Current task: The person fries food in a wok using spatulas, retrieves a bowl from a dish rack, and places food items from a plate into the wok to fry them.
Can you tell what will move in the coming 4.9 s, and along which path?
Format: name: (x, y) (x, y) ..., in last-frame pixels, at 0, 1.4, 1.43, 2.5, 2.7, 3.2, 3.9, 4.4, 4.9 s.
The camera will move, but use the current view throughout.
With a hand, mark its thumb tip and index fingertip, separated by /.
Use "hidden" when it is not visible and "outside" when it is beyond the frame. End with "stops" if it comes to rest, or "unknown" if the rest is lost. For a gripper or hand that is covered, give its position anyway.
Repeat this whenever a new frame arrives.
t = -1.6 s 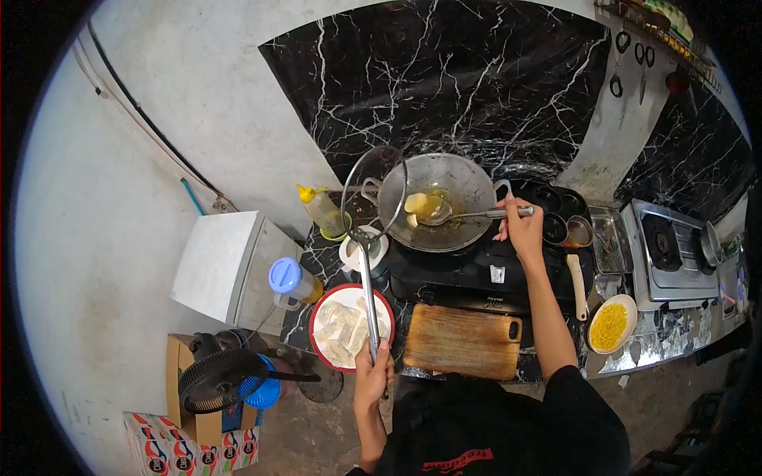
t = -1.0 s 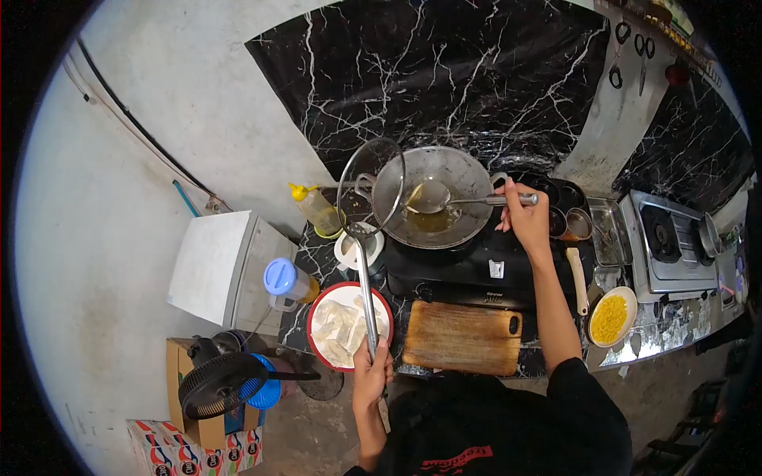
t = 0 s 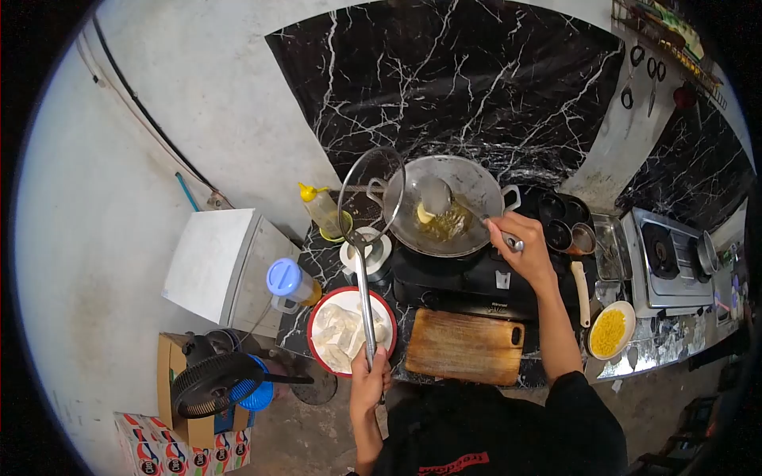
long-handled wire mesh strainer: (360, 243) (368, 248) (368, 248) (376, 244) (376, 246) (372, 247) (367, 249) stops
metal spatula: (469, 209) (503, 221) (501, 222) (500, 220) (496, 211) (506, 212) (486, 220) (483, 231) (478, 232)
golden oval piece of fried food: (425, 213) (445, 218) (445, 218) (445, 218) (445, 218) (445, 218) (436, 220) (430, 229) (426, 231)
right hand: (491, 229)/(491, 222) (531, 241)/(524, 240) (531, 242)/(524, 241) (517, 222)/(517, 228) (518, 214)/(519, 222) (529, 216)/(527, 218) (518, 222)/(512, 226) (508, 242)/(507, 240) (506, 242)/(503, 242)

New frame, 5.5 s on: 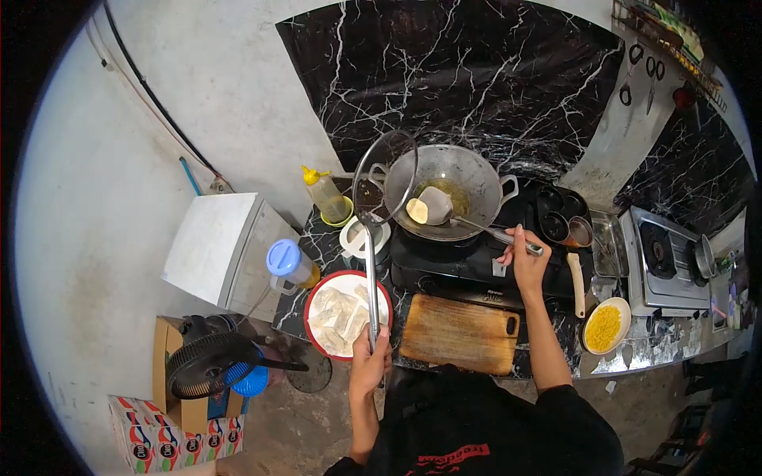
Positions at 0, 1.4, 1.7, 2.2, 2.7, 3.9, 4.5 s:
metal spatula: (476, 226) (481, 223) (483, 222) (497, 214) (494, 214) (481, 202) (467, 199)
golden oval piece of fried food: (417, 211) (430, 206) (430, 206) (448, 206) (448, 206) (443, 198) (443, 197)
right hand: (518, 228)/(506, 232) (504, 247)/(502, 241) (506, 246)/(506, 240) (522, 230)/(519, 228) (511, 231)/(510, 228) (508, 206)/(500, 208) (500, 201)/(489, 206)

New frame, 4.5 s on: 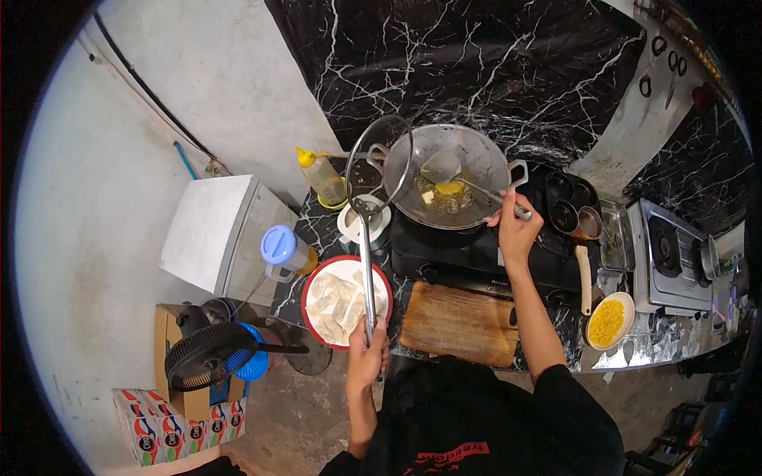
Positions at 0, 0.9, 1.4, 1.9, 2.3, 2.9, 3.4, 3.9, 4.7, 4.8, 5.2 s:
long-handled wire mesh strainer: (363, 214) (382, 213) (401, 191) (411, 198) (406, 199) (378, 192) (382, 198) stops
metal spatula: (474, 187) (507, 194) (534, 196) (493, 197) (483, 194) (524, 197) (500, 203) (495, 203) (518, 202) (518, 206) (510, 206)
left hand: (383, 320)/(384, 329) (399, 317)/(399, 322) (418, 287)/(416, 292) (423, 290)/(420, 296) (418, 294)/(416, 298) (399, 288)/(398, 294) (401, 295)/(401, 301) stops
right hand: (510, 191)/(498, 194) (562, 206)/(545, 208) (597, 214)/(577, 214) (521, 240)/(520, 234) (509, 250)/(511, 241) (569, 225)/(556, 223) (537, 216)/(527, 217) (535, 214)/(523, 218) (572, 202)/(557, 205) (571, 198)/(556, 204) (553, 191)/(542, 200)

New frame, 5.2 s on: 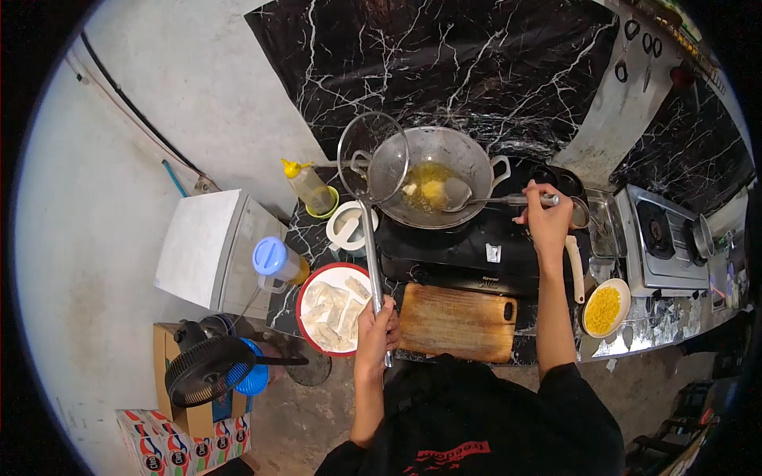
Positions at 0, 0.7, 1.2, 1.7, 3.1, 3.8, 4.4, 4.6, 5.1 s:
metal spatula: (493, 200) (487, 201) (488, 191) (480, 196) (462, 192) (470, 188) (484, 187) (479, 198) (470, 203)
golden oval piece of fried food: (432, 190) (432, 190) (425, 182) (430, 179) (418, 171) (423, 168) (425, 180) stops
right hand: (534, 181)/(525, 192) (524, 180)/(511, 202) (530, 174)/(527, 195) (504, 179)/(503, 194) (502, 171)/(491, 194) (503, 168)/(492, 190) (523, 165)/(510, 187) (517, 175)/(505, 197) (509, 175)/(497, 199)

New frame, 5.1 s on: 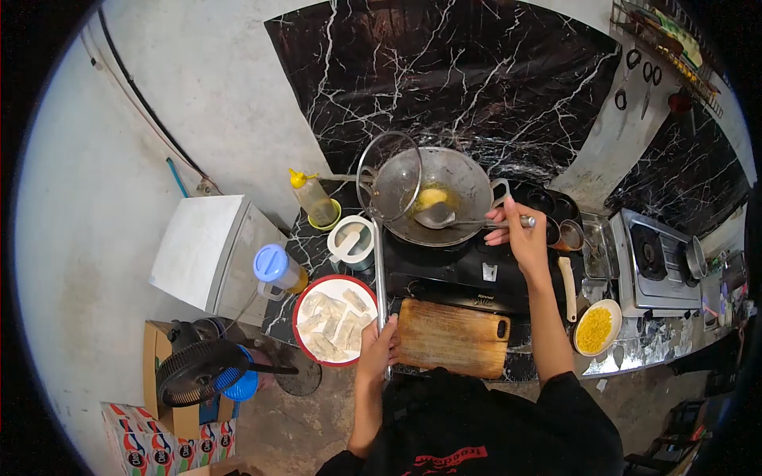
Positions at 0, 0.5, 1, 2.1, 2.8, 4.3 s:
right hand: (509, 198)/(497, 220) (534, 199)/(517, 221) (527, 207)/(508, 230) (532, 206)/(513, 225) (518, 194)/(503, 214) (506, 195)/(494, 212)

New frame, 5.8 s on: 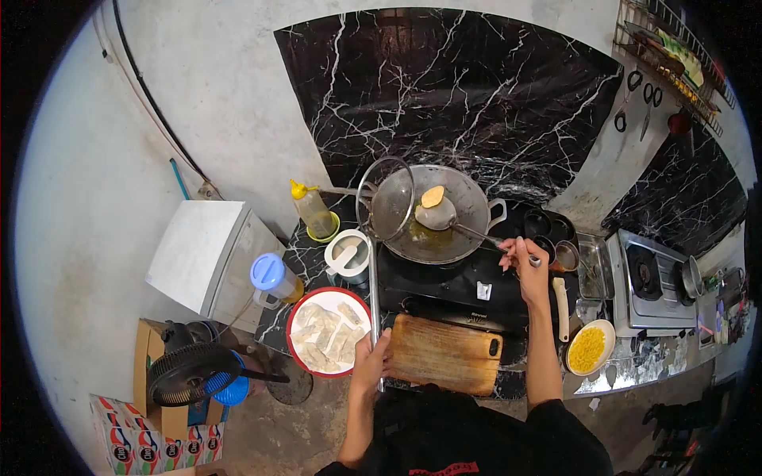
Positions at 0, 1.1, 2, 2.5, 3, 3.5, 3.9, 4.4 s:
long-handled wire mesh strainer: (373, 243) (399, 235) (401, 232) (391, 229) (382, 223) (380, 227) (385, 231) (388, 233)
metal spatula: (474, 233) (479, 218) (466, 224) (496, 213) (494, 238) (478, 235) (482, 234) (489, 234)
golden oval piece of fried food: (432, 196) (423, 203) (424, 208) (413, 214) (404, 206) (401, 209) (405, 215) (406, 218)
left hand: (389, 330)/(385, 343) (390, 306)/(394, 318) (390, 302)/(395, 313) (385, 299)/(389, 309) (380, 297)/(385, 307) (380, 303)/(385, 312) (386, 303)/(390, 313) (390, 301)/(392, 312)
right hand: (521, 239)/(510, 254) (555, 190)/(545, 211) (546, 224)/(540, 233) (581, 222)/(570, 235) (553, 227)/(542, 249) (523, 223)/(514, 240) (531, 224)/(523, 242) (541, 226)/(531, 244)

